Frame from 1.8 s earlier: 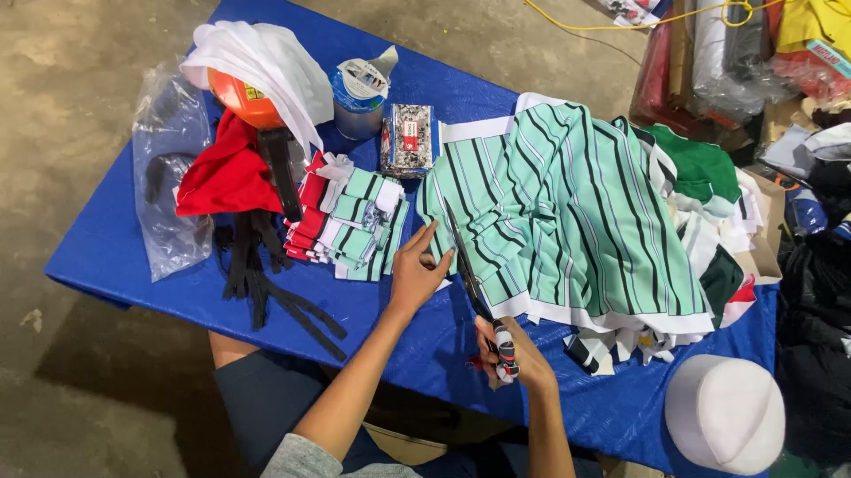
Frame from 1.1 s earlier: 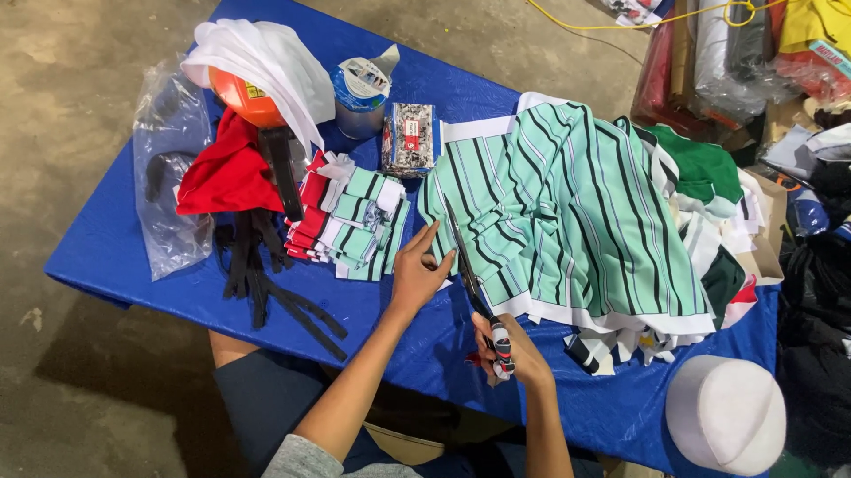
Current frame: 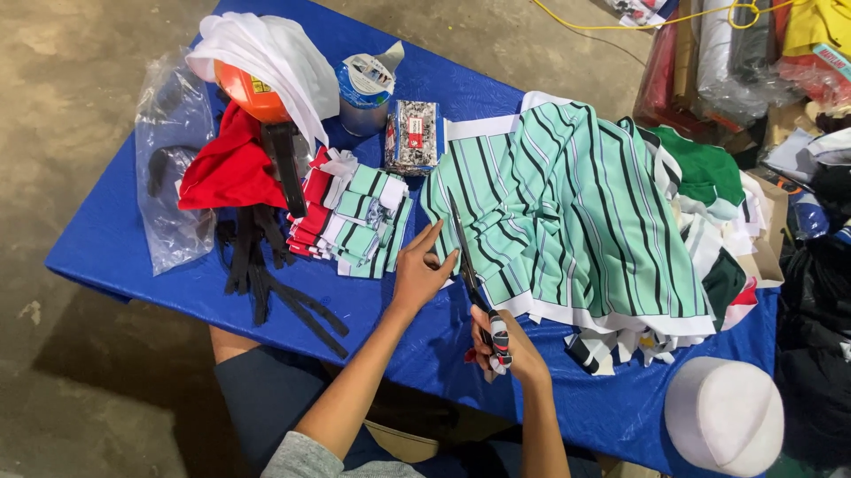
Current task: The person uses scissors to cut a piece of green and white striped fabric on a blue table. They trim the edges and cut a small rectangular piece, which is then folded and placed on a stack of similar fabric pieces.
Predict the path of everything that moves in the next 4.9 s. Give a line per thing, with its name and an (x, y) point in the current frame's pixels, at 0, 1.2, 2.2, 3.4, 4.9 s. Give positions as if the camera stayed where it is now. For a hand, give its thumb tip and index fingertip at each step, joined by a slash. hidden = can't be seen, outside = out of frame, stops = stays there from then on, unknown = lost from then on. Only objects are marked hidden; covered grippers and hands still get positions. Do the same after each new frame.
large scissors with cloth-wrapped handles: (477, 292) (475, 288) (495, 313) (482, 299) (480, 298)
right hand: (468, 306)/(474, 346) (464, 298)/(469, 340) (493, 338)/(513, 380) (469, 313)/(475, 346) (468, 315)/(476, 347)

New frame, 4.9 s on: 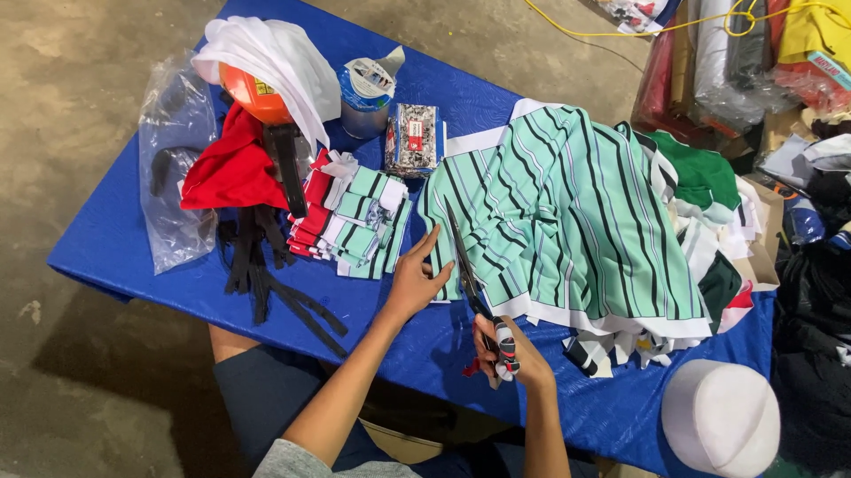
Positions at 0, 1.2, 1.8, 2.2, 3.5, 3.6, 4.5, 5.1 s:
large scissors with cloth-wrapped handles: (477, 299) (475, 298) (473, 295) (472, 291) (469, 285) (469, 283) (468, 281) (465, 276)
right hand: (465, 315)/(473, 347) (466, 312)/(471, 349) (464, 306)/(471, 347) (462, 302)/(467, 344) (458, 301)/(457, 326) (458, 299)/(458, 323) (457, 293)/(461, 331) (454, 284)/(459, 322)

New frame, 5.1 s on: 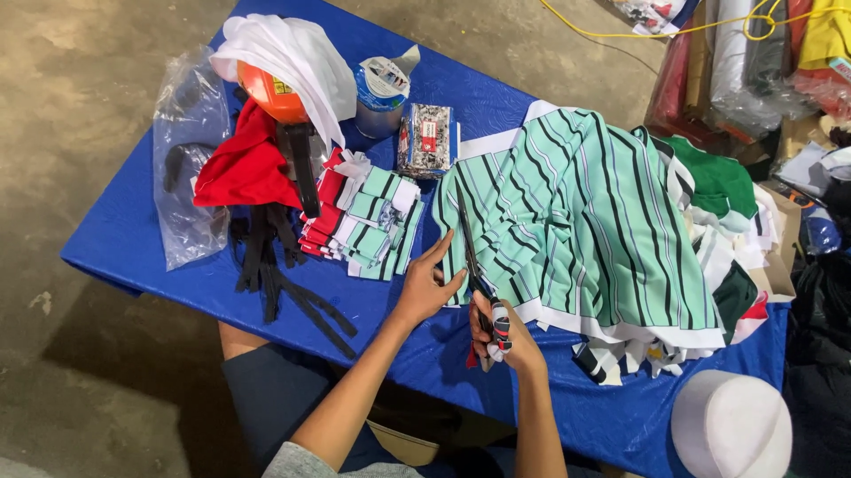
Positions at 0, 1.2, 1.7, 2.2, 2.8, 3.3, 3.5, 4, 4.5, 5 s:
large scissors with cloth-wrapped handles: (476, 280) (496, 307) (562, 352) (534, 248) (538, 250) (511, 327) (493, 346) (487, 325) (482, 312) (480, 300)
large mint green striped fabric: (577, 223) (581, 225) (590, 227) (595, 227) (601, 226) (598, 228) stops
left hand: (460, 272)/(451, 229) (449, 260)/(445, 226) (513, 304)/(508, 263) (481, 238)/(458, 214) (467, 229)/(447, 207) (467, 227)/(461, 215) (465, 230)/(456, 211) (468, 239)/(464, 227) (467, 239)/(463, 216) (465, 241)/(460, 218)
right hand: (465, 288)/(469, 327) (491, 330)/(500, 367) (566, 382)/(570, 424) (512, 284)/(514, 300) (523, 255)/(509, 279) (515, 341)/(494, 367) (499, 362)/(482, 391) (482, 339)/(474, 376) (480, 328)/(473, 362) (481, 314)/(471, 345)

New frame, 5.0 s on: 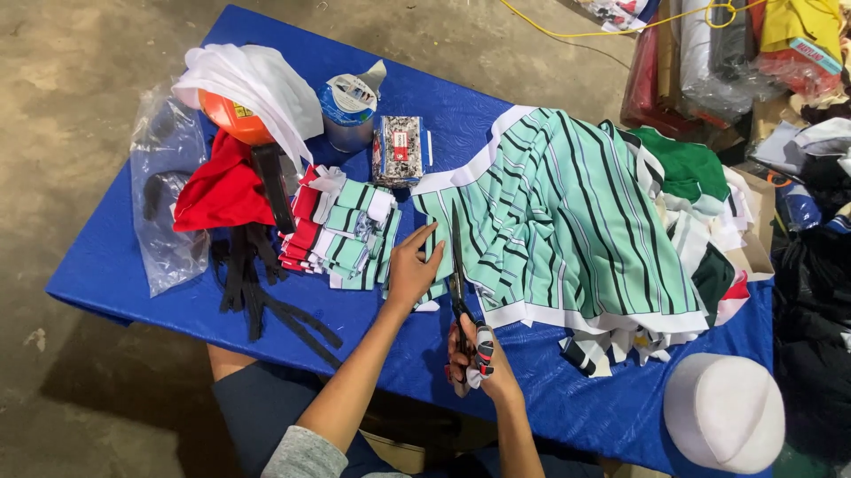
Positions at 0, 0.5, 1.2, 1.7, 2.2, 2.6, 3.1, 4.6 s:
left hand: (443, 244)/(436, 222) (442, 244)/(437, 222) (442, 245)/(436, 223) (442, 245)/(436, 223) (438, 245)/(436, 223) (437, 245)/(436, 222) (439, 246)/(435, 219) (455, 197)/(441, 187)
right hand: (460, 314)/(454, 345) (456, 312)/(453, 348) (456, 307)/(451, 339) (455, 302)/(447, 343) (450, 321)/(440, 340) (449, 316)/(441, 315) (458, 298)/(448, 330) (471, 296)/(462, 319)

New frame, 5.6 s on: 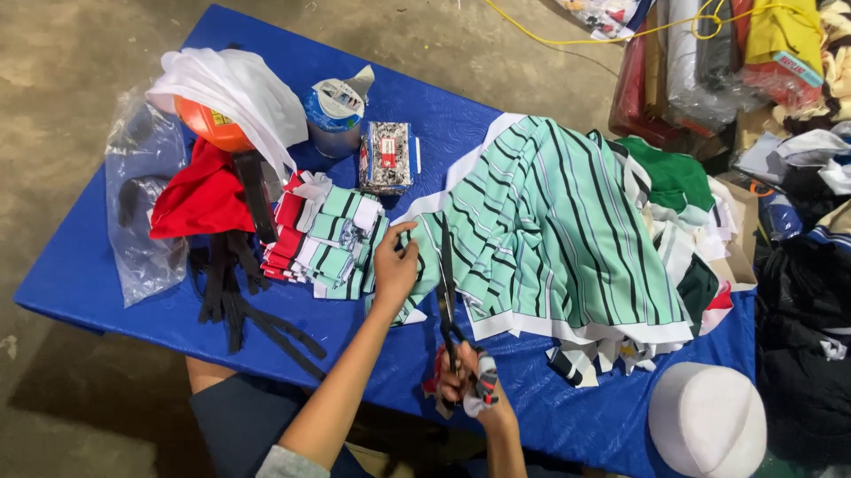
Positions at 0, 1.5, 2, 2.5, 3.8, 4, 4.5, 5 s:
large scissors with cloth-wrapped handles: (448, 325) (479, 266) (478, 257) stops
large mint green striped fabric: (552, 234) (561, 223) (555, 223) (557, 219) stops
left hand: (413, 241)/(418, 226) (444, 194)/(430, 151) (438, 197)/(422, 170) (443, 190)/(437, 171) (442, 197)/(428, 169) (443, 199)/(425, 171) (445, 195)/(428, 166) (445, 192)/(426, 162)
right hand: (461, 344)/(444, 358) (510, 285)/(484, 300) (499, 289)/(489, 299) (490, 279)/(482, 294) (496, 289)/(489, 296) (495, 291)/(489, 298) (486, 301)/(482, 310) (490, 292)/(483, 301)

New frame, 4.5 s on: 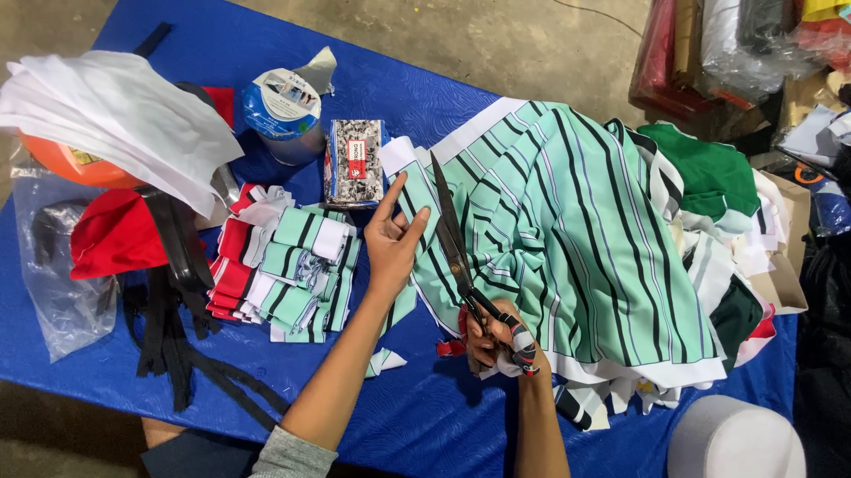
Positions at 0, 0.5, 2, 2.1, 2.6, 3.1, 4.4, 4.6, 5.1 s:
left hand: (423, 214)/(400, 178) (422, 212)/(397, 174) (429, 222)/(406, 178) (431, 222)/(407, 178) (435, 226)/(410, 182) (434, 225)/(408, 180) (442, 236)/(416, 187) (442, 234)/(418, 187) (447, 238)/(424, 191)
right hand: (476, 336)/(473, 344) (481, 327)/(473, 336) (466, 332)/(474, 341) (480, 326)/(477, 336) (489, 326)/(477, 338) (482, 326)/(478, 334) (487, 323)/(475, 336) (484, 326)/(476, 337) (488, 319)/(476, 335)

